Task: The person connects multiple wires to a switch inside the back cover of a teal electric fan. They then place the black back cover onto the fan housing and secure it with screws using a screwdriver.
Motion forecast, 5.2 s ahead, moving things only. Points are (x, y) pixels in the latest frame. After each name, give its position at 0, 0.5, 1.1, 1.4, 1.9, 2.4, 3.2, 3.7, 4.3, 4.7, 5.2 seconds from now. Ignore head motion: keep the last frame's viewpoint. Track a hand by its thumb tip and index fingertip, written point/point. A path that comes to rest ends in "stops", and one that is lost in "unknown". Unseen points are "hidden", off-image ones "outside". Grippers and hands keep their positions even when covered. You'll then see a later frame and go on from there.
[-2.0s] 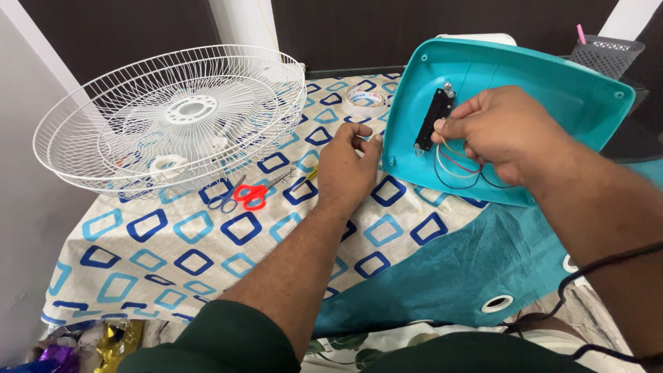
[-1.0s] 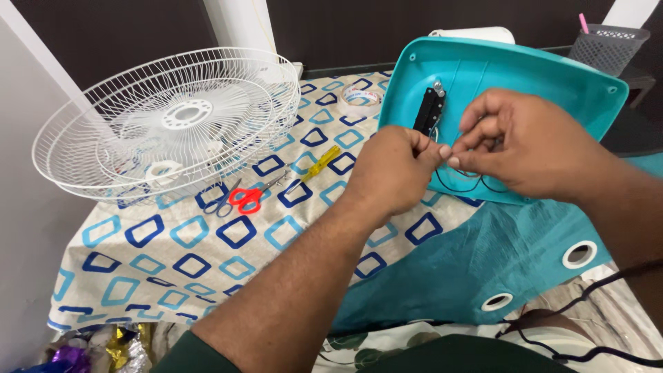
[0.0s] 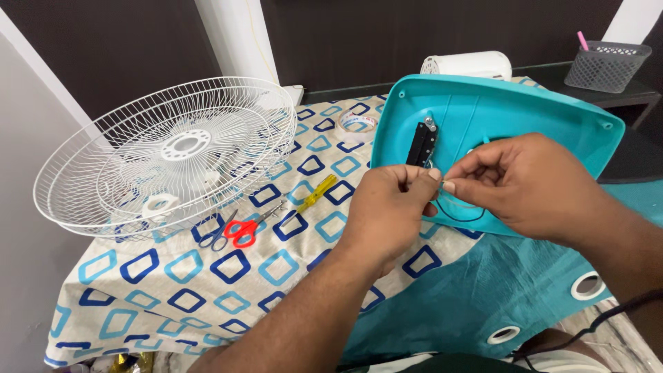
thin yellow wire: (441, 182) (447, 182) (455, 169) (450, 169) (444, 173) (451, 155) (455, 180) (436, 161) (432, 161) (438, 179) (443, 188)
left hand: (442, 170)/(445, 192) (443, 162)/(429, 181) (415, 155)/(411, 192) (428, 186)/(418, 199) (437, 168)/(440, 179) (420, 145)/(420, 149) (367, 155)/(376, 169) (428, 171)/(417, 169) (438, 167)/(426, 167) (424, 157)/(420, 157) (429, 167)/(423, 169)
right hand: (443, 184)/(452, 187) (446, 185)/(458, 186) (458, 173)/(466, 179) (455, 176)/(462, 181) (445, 175)/(447, 182) (451, 161)/(447, 166) (450, 160)/(457, 157) (445, 155)/(444, 164) (443, 149)/(443, 163) (452, 150)/(460, 144) (448, 161)/(443, 145)

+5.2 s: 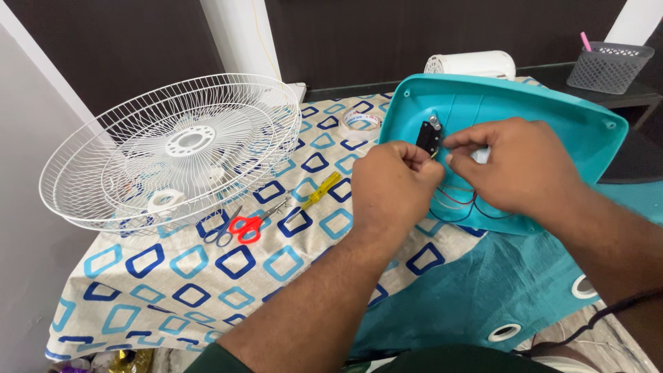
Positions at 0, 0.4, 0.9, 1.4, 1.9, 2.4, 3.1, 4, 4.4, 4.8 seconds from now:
thin yellow wire: (448, 186) (447, 183) (449, 183) (453, 186) (452, 187) (452, 189) (435, 169) (451, 180) stops
left hand: (434, 166)/(428, 167) (440, 162)/(427, 169) (440, 161)/(427, 169) (441, 157)/(431, 168) (439, 160)/(431, 170) (434, 165)/(431, 166) (432, 177)/(427, 166) (445, 218)/(363, 138) (445, 203)/(383, 143) (438, 192)/(378, 166)
right hand: (453, 160)/(448, 143) (454, 163)/(447, 145) (452, 163)/(447, 146) (447, 159)/(444, 141) (445, 156)/(446, 152) (440, 149)/(445, 154) (437, 150)/(441, 155) (469, 214)/(478, 182) (465, 226)/(454, 214) (457, 219)/(451, 209)

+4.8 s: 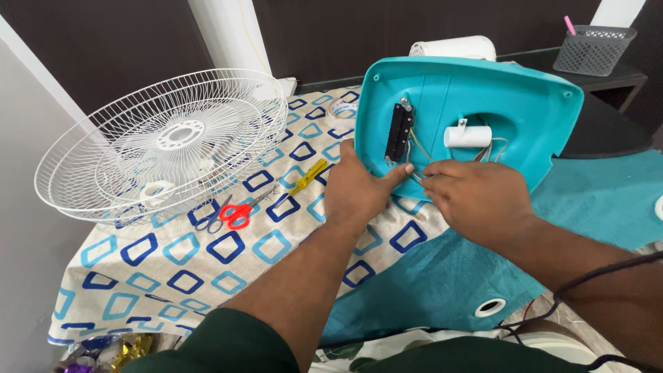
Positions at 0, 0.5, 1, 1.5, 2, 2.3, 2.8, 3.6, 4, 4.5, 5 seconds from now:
black vented cover plate: (605, 133) (605, 133) (605, 133) (596, 125) (605, 119) (601, 135) outside (501, 180) (452, 208) (449, 151) (456, 142)
teal fan base housing: (465, 128) (462, 129) (469, 133) (473, 135) (477, 134) (477, 138) (486, 147) stops
left hand: (413, 171)/(358, 151) (409, 170)/(359, 152) (410, 179)/(360, 140) (398, 158)/(355, 136) (373, 141)/(354, 137) (372, 140)/(352, 135) (379, 149)/(355, 139) (425, 206)/(421, 186) (378, 183)/(377, 174) (368, 144)/(357, 128) (376, 133)/(357, 107)
right hand: (432, 196)/(427, 187) (470, 220)/(464, 207) (583, 165)/(617, 138) (546, 140)/(652, 132) (633, 125)/(644, 140) (647, 147)/(632, 148) outside/(633, 171) (556, 192)/(530, 189) (529, 213)/(529, 211) (528, 181)/(533, 177) (533, 172)/(546, 164)

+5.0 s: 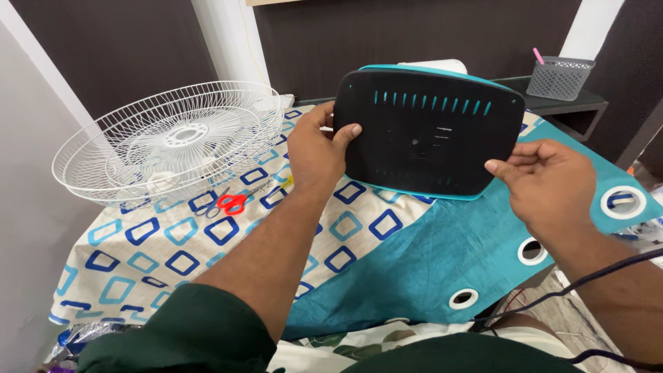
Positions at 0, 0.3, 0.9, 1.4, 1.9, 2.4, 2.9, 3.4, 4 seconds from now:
teal fan base housing: (435, 72) (435, 72) (435, 72) (436, 195) (437, 196) (432, 73) (434, 72) (434, 72) (436, 67)
left hand: (359, 128)/(344, 107) (366, 127)/(347, 112) (369, 126)/(349, 83) (363, 132)/(340, 90) (364, 133)/(345, 98) (368, 140)/(334, 98) (370, 138)/(347, 98) (371, 88)/(373, 88) (391, 90)/(377, 91)
right hand: (492, 165)/(503, 158) (496, 165)/(514, 165) (552, 113)/(489, 103) (540, 84)/(484, 87) (535, 83)/(487, 85) (547, 93)/(503, 107) (498, 101)/(487, 110) (493, 105)/(491, 116) (500, 105)/(492, 112)

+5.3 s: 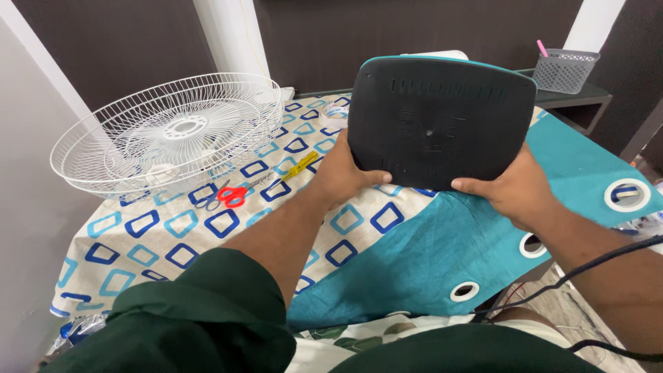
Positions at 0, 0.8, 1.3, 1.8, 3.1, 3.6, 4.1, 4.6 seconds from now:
black vented cover plate: (437, 124) (435, 124) (434, 122) (437, 124) (381, 124) stops
teal fan base housing: (440, 57) (439, 57) (438, 54) (436, 59) (402, 67) hidden hidden hidden
left hand: (391, 177)/(354, 130) (380, 87)/(364, 84) (401, 51)/(380, 72) (386, 143)/(362, 126) (260, 188)/(257, 183) (256, 188)/(258, 188) (256, 189)/(264, 184) (259, 189)/(264, 184)
right hand: (455, 185)/(492, 134) (501, 95)/(514, 87) (484, 74)/(496, 82) (461, 152)/(486, 122) (329, 198)/(322, 178) (276, 173)/(269, 162) (270, 181)/(271, 177) (271, 176)/(273, 174)

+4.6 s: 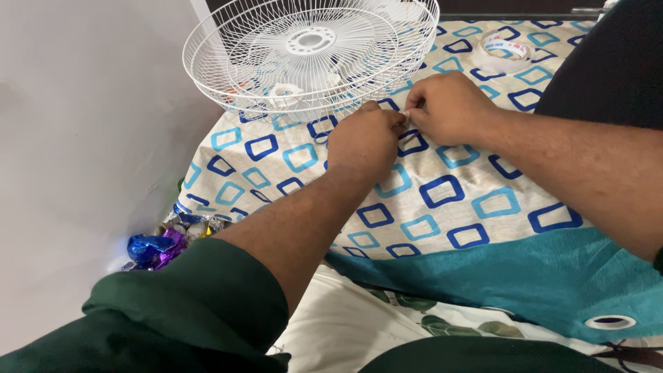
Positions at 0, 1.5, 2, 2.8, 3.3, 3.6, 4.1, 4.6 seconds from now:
black vented cover plate: (616, 75) outside outside outside outside outside stops
small metal screw: (407, 117) hidden hidden hidden outside outside hidden hidden
left hand: (398, 128)/(403, 123) (589, 49)/(581, 41) outside outside (643, 8)/outside outside (649, 3)/outside outside
right hand: (411, 114)/(413, 112) outside outside outside outside outside outside outside

